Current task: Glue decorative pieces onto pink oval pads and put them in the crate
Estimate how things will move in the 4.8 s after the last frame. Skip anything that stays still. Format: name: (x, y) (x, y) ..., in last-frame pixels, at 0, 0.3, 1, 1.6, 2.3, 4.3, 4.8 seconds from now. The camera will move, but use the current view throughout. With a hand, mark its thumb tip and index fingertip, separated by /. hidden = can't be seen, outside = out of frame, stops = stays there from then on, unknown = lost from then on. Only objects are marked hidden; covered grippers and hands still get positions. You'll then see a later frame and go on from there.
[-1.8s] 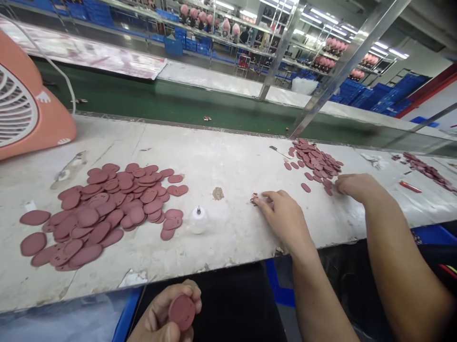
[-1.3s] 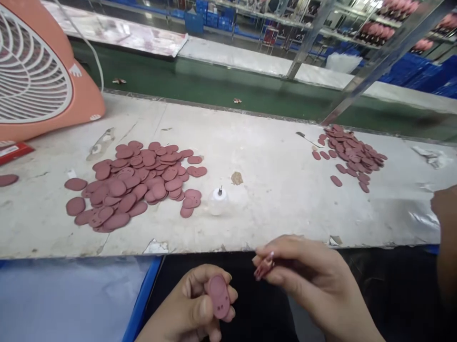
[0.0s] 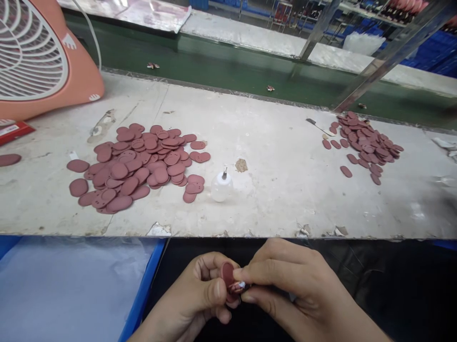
pink oval pad: (228, 280) (228, 283) (234, 293) (236, 280) (232, 279) hidden hidden
small red and white decorative piece: (239, 287) (238, 295) (250, 319) (247, 293) (243, 290) hidden hidden
left hand: (229, 287)/(233, 282) (230, 292)/(234, 284) (240, 323)/(238, 289) (240, 288)/(239, 286) (232, 283)/(236, 280) (94, 228)/(88, 230) (98, 226)/(90, 227)
right hand: (246, 293)/(233, 291) (248, 303)/(236, 297) unknown

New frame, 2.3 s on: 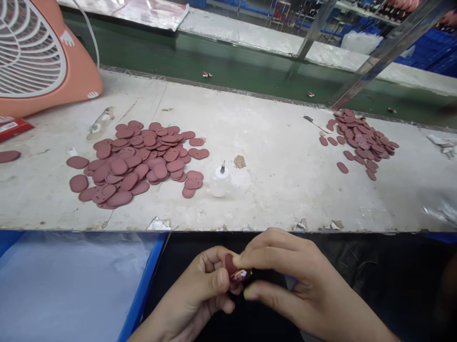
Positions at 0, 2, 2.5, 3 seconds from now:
left hand: (230, 272)/(234, 270) (94, 226)/(88, 227) (98, 224)/(90, 225) (115, 220)/(111, 200)
right hand: (249, 296)/(237, 268) (220, 290)/(209, 294) (218, 282)/(204, 285) (230, 207)/(248, 172)

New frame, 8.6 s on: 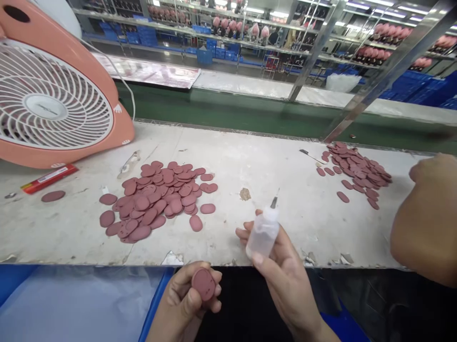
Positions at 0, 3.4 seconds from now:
small clear glue bottle: (263, 234) (242, 230)
left hand: (202, 283)/(208, 267) (163, 188)/(157, 185)
right hand: (255, 249)/(259, 219) (264, 250)/(259, 243)

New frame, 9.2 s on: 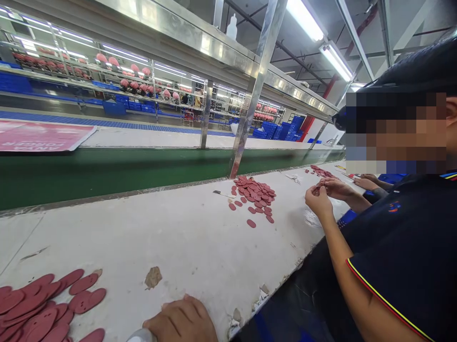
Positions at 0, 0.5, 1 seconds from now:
small clear glue bottle: (141, 337) (188, 316) (218, 314)
right hand: (309, 179)/(304, 176) (318, 184)/(304, 182) (214, 332)/(215, 292)

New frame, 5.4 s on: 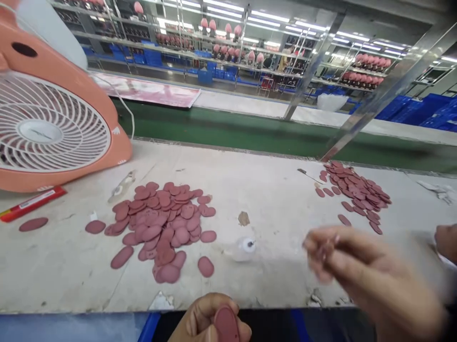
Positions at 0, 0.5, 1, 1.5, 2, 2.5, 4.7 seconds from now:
small red and white decorative piece: (325, 252) outside outside outside outside outside outside
right hand: (327, 251)/(314, 233) outside/(275, 335) outside outside outside outside outside

